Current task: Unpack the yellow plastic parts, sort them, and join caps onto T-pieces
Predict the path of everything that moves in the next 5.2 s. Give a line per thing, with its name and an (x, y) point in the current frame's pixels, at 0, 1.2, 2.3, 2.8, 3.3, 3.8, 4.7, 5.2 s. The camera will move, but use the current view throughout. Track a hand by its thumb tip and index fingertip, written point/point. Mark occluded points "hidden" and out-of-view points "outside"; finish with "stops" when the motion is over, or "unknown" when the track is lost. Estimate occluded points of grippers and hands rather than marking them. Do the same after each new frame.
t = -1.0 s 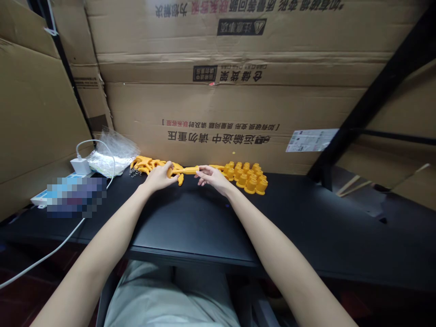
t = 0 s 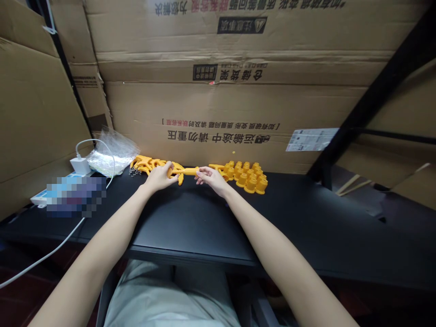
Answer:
yellow plastic T-piece: (177, 172) (212, 160) (214, 165) stops
yellow plastic cap: (191, 172) (215, 169) (217, 177) stops
yellow plastic T-piece: hidden (178, 178) (178, 179) (177, 178) (177, 177) (169, 166) (179, 170) (176, 169)
left hand: (178, 176)/(174, 170) (178, 180)/(181, 169) (176, 170)/(179, 169) (174, 169)/(176, 169) (171, 182)/(177, 177) (167, 170)/(169, 168) (173, 166)/(173, 166) (172, 162)/(178, 169)
right hand: (194, 173)/(196, 172) (211, 172)/(211, 165) (229, 174)/(226, 166) (227, 179)/(227, 177) (190, 189)/(189, 180) (192, 185)/(188, 179) (190, 182)/(189, 177) (193, 181)/(190, 176)

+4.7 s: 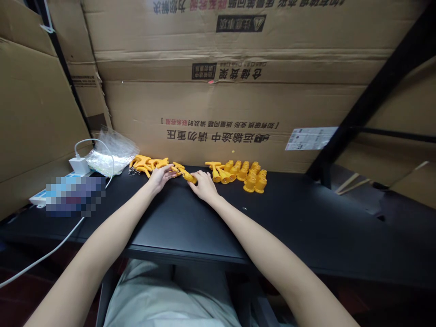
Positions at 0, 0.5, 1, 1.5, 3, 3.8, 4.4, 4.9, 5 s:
yellow plastic cap: (191, 178) (191, 178) (194, 174) (195, 174) (193, 170) stops
left hand: (172, 165)/(173, 165) (172, 162)/(177, 168) (176, 178)/(178, 170) (176, 177)/(179, 171) (178, 175)/(176, 170) stops
right hand: (189, 182)/(189, 177) (192, 180)/(190, 175) (195, 178)/(191, 170) (196, 179)/(193, 167) (197, 171)/(194, 167) (197, 166)/(197, 171) (198, 162)/(197, 173) (199, 163)/(193, 172) (198, 165)/(193, 172)

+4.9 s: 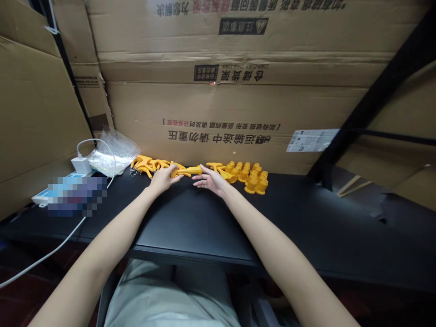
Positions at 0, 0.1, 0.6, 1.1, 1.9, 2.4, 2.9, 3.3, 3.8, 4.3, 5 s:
yellow plastic T-piece: (178, 172) (178, 172) (210, 150) (205, 165) (201, 166) (198, 169) stops
yellow plastic cap: (195, 170) (195, 171) (222, 160) (210, 175) stops
yellow plastic T-piece: hidden hidden hidden hidden hidden hidden hidden hidden (167, 169) (168, 169) (177, 176)
yellow plastic cap: hidden hidden hidden hidden hidden hidden (249, 188) (212, 186) (195, 179) (193, 180) (195, 176)
left hand: (182, 176)/(178, 170) (182, 176)/(179, 170) (179, 182)/(181, 171) (172, 180)/(174, 176) (171, 175)/(172, 164) (169, 174)/(170, 160) (165, 178)/(169, 173) (166, 178)/(171, 176) (166, 174)/(171, 172) (166, 174)/(171, 171) (177, 179)/(177, 175)
right hand: (200, 164)/(194, 173) (199, 166)/(194, 173) (217, 159)/(222, 157) (209, 178)/(209, 172) (204, 180)/(207, 169) (228, 162)/(226, 159) (246, 179)/(247, 174) (210, 185)/(209, 181) (200, 183)/(196, 180) (195, 183)/(191, 177) (196, 180)/(191, 169)

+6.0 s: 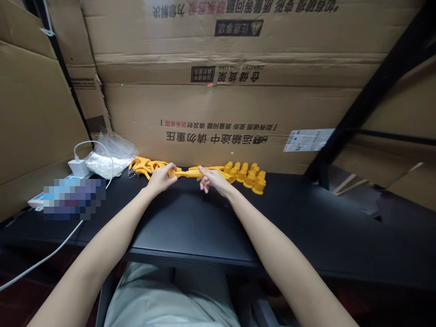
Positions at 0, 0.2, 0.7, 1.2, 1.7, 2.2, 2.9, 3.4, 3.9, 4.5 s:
yellow plastic T-piece: (176, 174) (176, 173) (175, 173) (175, 173) (175, 173) (201, 159) (194, 167) stops
yellow plastic cap: (194, 174) (195, 173) (191, 172) (191, 173) (191, 173) (212, 167) (199, 175) stops
left hand: (176, 177)/(176, 171) (176, 177)/(177, 171) (180, 177)/(175, 171) (179, 177)/(174, 172) (176, 177)/(174, 171) (178, 184)/(180, 179) (169, 177)/(173, 177) stops
right hand: (197, 166)/(198, 180) (200, 163)/(196, 181) (196, 172)/(193, 170) (196, 171)/(192, 171) (195, 173)/(194, 171) (205, 171)/(206, 163) (201, 180)/(194, 173) (201, 176)/(199, 164) (251, 169)/(257, 164) (225, 186)/(229, 183)

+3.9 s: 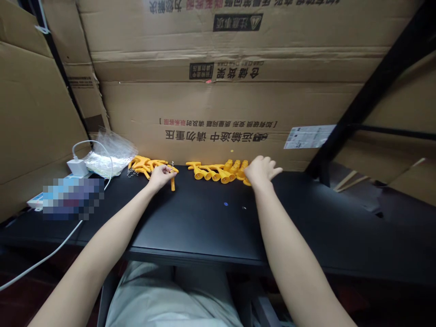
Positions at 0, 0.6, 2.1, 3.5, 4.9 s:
yellow plastic cap: hidden (233, 187) (194, 172) stops
right hand: (251, 167)/(256, 162) (225, 184)/(229, 181) (196, 178)/(196, 168) (196, 172)/(196, 166) (197, 165)/(200, 175)

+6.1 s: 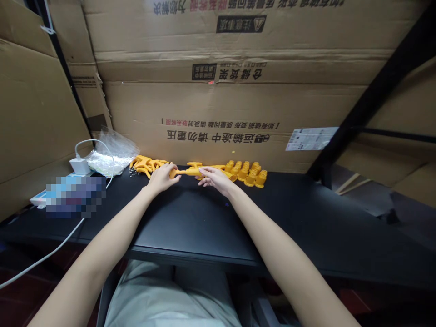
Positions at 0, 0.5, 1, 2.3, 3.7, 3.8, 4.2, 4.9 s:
yellow plastic T-piece: (176, 173) (191, 162) (188, 166) stops
yellow plastic cap: (193, 172) (206, 167) (192, 175) stops
left hand: (179, 176)/(178, 170) (179, 178)/(176, 165) (176, 182)/(174, 178) (168, 170)/(171, 169) (170, 178)/(170, 178) (169, 178)/(170, 178) (164, 178)/(166, 176) (169, 171)/(169, 171)
right hand: (198, 169)/(196, 170) (204, 164)/(209, 165) (192, 178)/(187, 172) (193, 173)/(199, 167) (191, 174)/(188, 170) (191, 175)/(188, 169) (220, 164)/(219, 159) (231, 166)/(230, 161)

